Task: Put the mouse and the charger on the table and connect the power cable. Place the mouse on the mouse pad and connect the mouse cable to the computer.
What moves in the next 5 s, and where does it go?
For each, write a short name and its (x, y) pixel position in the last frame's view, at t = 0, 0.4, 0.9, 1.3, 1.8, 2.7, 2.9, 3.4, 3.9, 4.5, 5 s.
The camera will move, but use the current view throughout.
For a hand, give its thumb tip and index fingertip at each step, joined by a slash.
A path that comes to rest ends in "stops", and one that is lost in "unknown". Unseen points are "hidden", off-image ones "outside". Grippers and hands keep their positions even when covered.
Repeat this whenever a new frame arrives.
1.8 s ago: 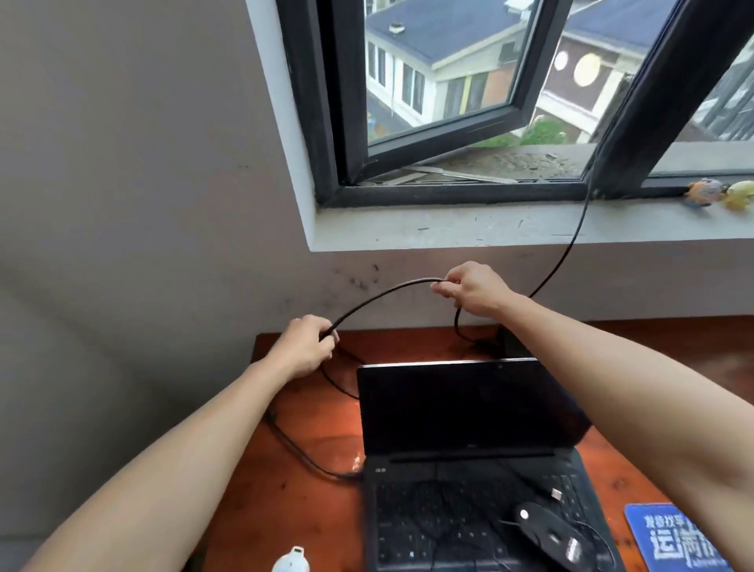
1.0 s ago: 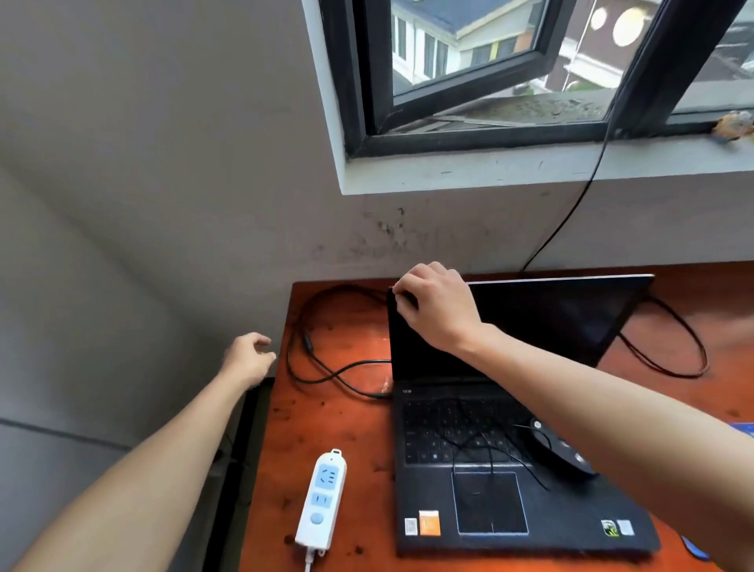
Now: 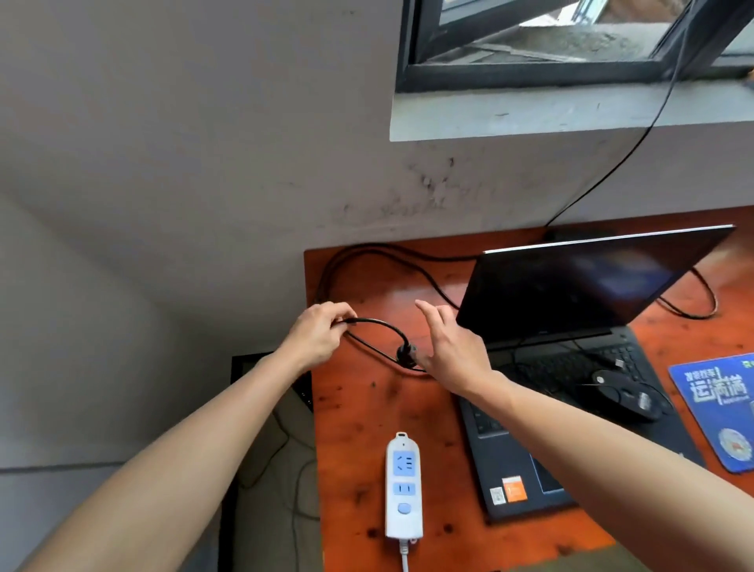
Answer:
black power cable with plug: (348, 320) (343, 324) (367, 350) (360, 354) (348, 357) (349, 359) (347, 357) (347, 350) (348, 341) stops
white power strip: (403, 487) (403, 487) (404, 481) (401, 486) (400, 486) (400, 486) (399, 486) (400, 484) (403, 495) (425, 476) (425, 476)
black computer mouse: (628, 395) (628, 395) (628, 395) (628, 395) (628, 395) (628, 395) (628, 395) (628, 395) (628, 395) (628, 400) (636, 372)
thin black USB mouse cable: (554, 363) (554, 363) (554, 363) (554, 363) (554, 363) (554, 363) (554, 363) (554, 363) (554, 363) (554, 363) (547, 383)
left hand: (345, 324)/(355, 322) (313, 351)/(318, 333) (399, 511)/(386, 500) (423, 529)/(387, 498) (421, 527)/(385, 497) (421, 526)/(384, 492) (422, 526)/(383, 493) (420, 528)/(381, 502) (424, 543)/(411, 536) (576, 421)/(560, 380) (551, 372)/(552, 380)
right hand: (413, 351)/(419, 305) (377, 375)/(385, 386) (424, 422)/(430, 426) (411, 454)/(414, 442) (409, 463)/(410, 452) (407, 476)/(403, 464) (406, 477)/(403, 459) (405, 475)/(399, 454) (522, 451)/(506, 425) (663, 421)/(655, 387) (660, 385)/(640, 364)

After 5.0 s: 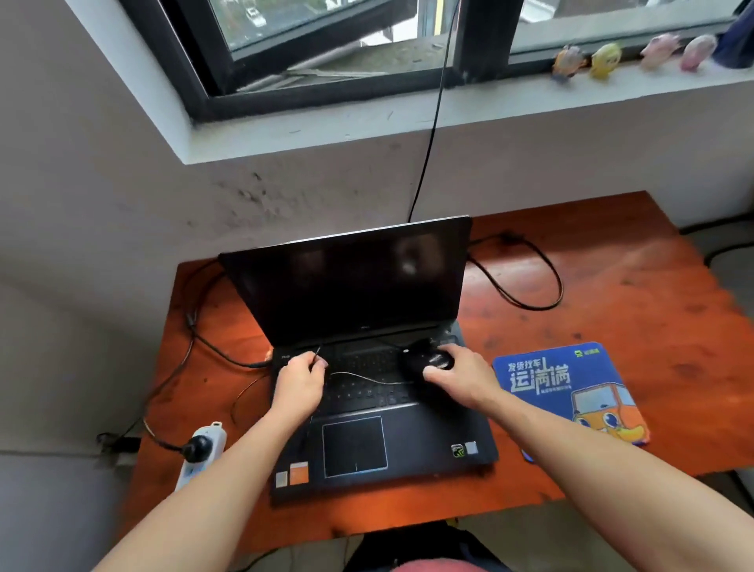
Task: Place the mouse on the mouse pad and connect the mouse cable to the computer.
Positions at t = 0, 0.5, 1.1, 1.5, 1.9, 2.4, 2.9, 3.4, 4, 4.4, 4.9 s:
black computer mouse: (426, 361) (541, 298) (625, 265) (593, 339) (575, 375) (569, 402) (577, 405) stops
thin black USB mouse cable: (348, 374) (457, 362) (534, 354) (472, 360) (466, 335) (469, 343) (494, 334) (496, 293) (486, 235) (491, 221) (494, 196)
left hand: (319, 361)/(326, 369) (364, 357)/(365, 323) (516, 366)/(508, 378) (470, 359)/(472, 377) (470, 328)/(474, 346) (466, 351)/(472, 345) (494, 339)/(499, 335) (469, 325)/(473, 336) (469, 255)/(474, 265) (502, 216)/(507, 225) (483, 223)/(488, 229)
right hand: (425, 372)/(434, 354) (558, 302)/(516, 308) (625, 263)/(622, 267) (592, 341)/(602, 318) (593, 389)/(596, 361) (561, 411)/(574, 373) (522, 349)/(517, 345) (564, 295)/(550, 264) (564, 221)/(559, 237) (525, 221)/(510, 207) (565, 175)/(558, 166)

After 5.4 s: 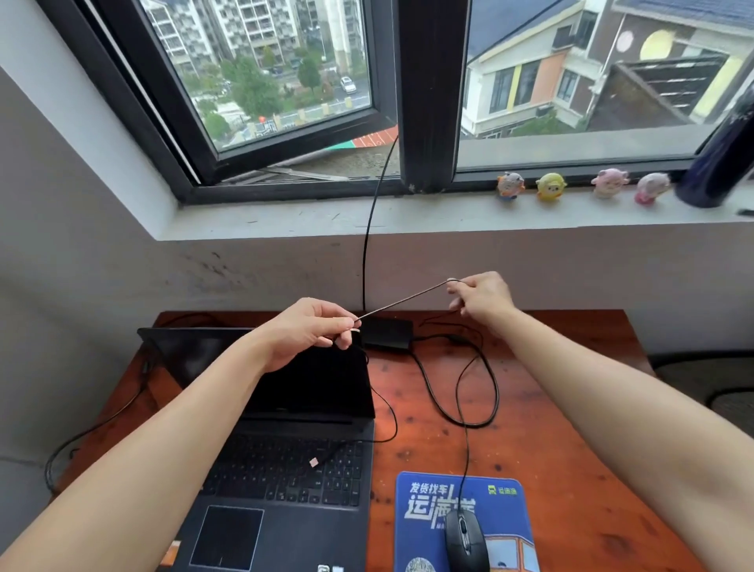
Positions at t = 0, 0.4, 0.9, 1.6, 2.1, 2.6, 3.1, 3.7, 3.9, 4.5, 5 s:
thin black USB mouse cable: (403, 300) (400, 245) (394, 290) (435, 362) (383, 413) (411, 409) (417, 389) (414, 386) (411, 382) (408, 381) (407, 387)
left hand: (355, 325)/(362, 334) (370, 267)/(375, 265) (345, 251)/(348, 245) (358, 319)/(363, 300) (344, 429)/(345, 427) (336, 472)/(341, 467) (338, 489)/(324, 459) stops
right hand: (447, 281)/(448, 298) (437, 375)/(420, 345) (410, 448)/(410, 453) (438, 362)/(436, 374) (386, 399)/(401, 423) (372, 469)/(376, 460) (395, 452)/(393, 444) (387, 453)/(381, 443) (385, 450)/(379, 441) (387, 452)/(378, 442) (380, 452)/(379, 444)

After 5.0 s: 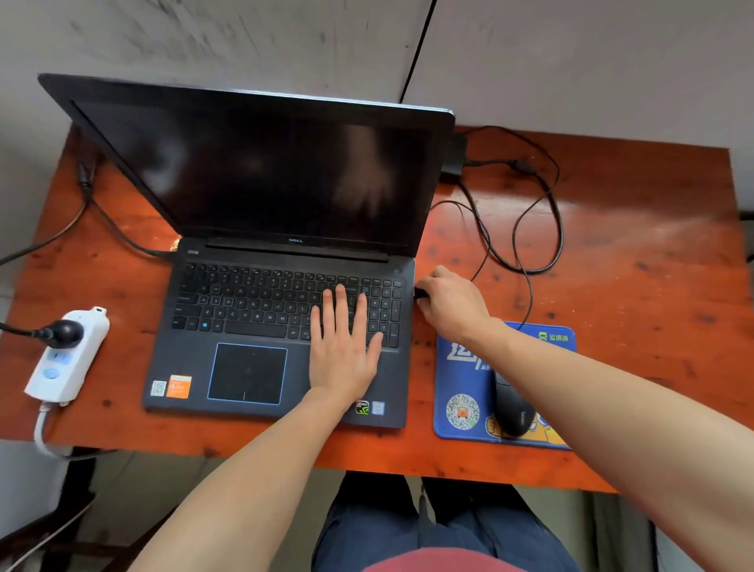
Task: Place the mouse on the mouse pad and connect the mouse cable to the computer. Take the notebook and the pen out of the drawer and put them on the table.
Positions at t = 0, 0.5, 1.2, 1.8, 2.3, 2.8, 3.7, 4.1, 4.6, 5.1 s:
thin black USB mouse cable: (477, 221) (493, 253) hidden hidden hidden hidden hidden hidden hidden hidden
left hand: (374, 334)/(354, 301) (301, 426)/(287, 423) outside unknown
right hand: (424, 296)/(419, 287) (383, 323)/(380, 316) outside outside unknown

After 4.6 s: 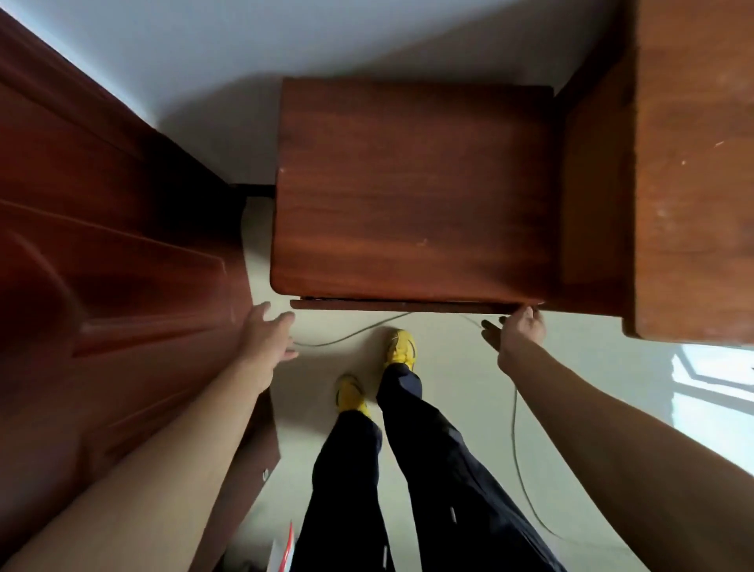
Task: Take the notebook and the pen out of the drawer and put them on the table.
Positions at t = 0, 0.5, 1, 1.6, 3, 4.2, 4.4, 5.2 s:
wooden drawer: (412, 305) (401, 317) (399, 325) (398, 339) (398, 341) (378, 327) (380, 325) (398, 336)
gray ring-bound notebook: hidden (397, 318) (397, 318) (397, 318) (398, 325) (470, 397) (478, 414) (421, 234)
white pen: hidden hidden hidden hidden (468, 319) (532, 503) (554, 516) (524, 331)
left hand: (291, 315)/(272, 304) (304, 310)/(305, 316) (311, 333)/(310, 329) (333, 359)/(331, 361) (330, 357)/(325, 360) (324, 346)/(322, 347) stops
right hand: (525, 312)/(514, 305) (507, 325)/(508, 330) (504, 344)/(504, 347) (492, 367)/(505, 366) (461, 329)/(472, 327) (514, 434)/(505, 426) (534, 468)/(509, 445) (490, 320)/(502, 345)

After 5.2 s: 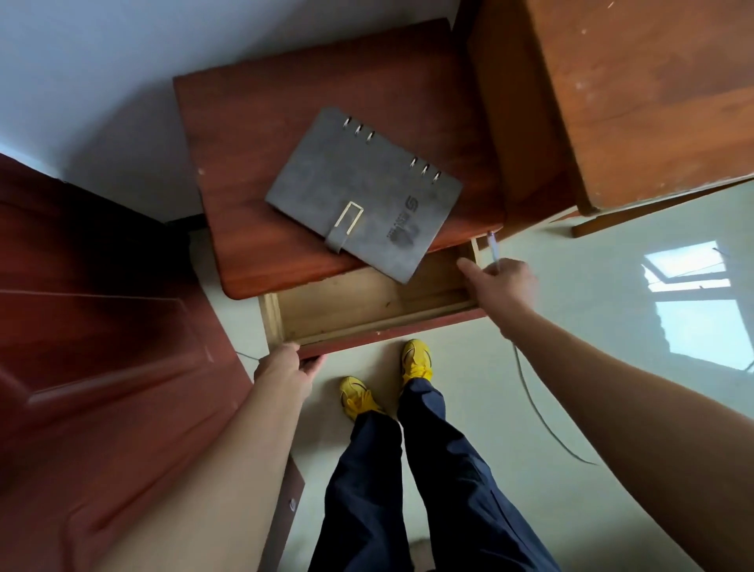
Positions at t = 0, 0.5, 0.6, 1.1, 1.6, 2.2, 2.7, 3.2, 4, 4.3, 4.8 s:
wooden drawer: (375, 307) (373, 289) (373, 281) (355, 272) hidden hidden hidden hidden hidden hidden hidden
gray ring-bound notebook: (364, 195) (364, 195) (364, 195) (364, 197) (434, 260) outside outside outside outside outside outside
white pen: (495, 257) (488, 280) (483, 276) (436, 277) (624, 385) outside hidden hidden outside outside outside
left hand: (304, 341)/(300, 348) (295, 303)/(293, 306) (297, 297)/(295, 297) (303, 282)/(304, 287) (264, 197)/(308, 231) outside unknown
right hand: (458, 257)/(479, 281) (460, 272)/(462, 277) (448, 276)/(452, 271) (395, 246)/(402, 260) (547, 322)/(522, 318) outside unknown

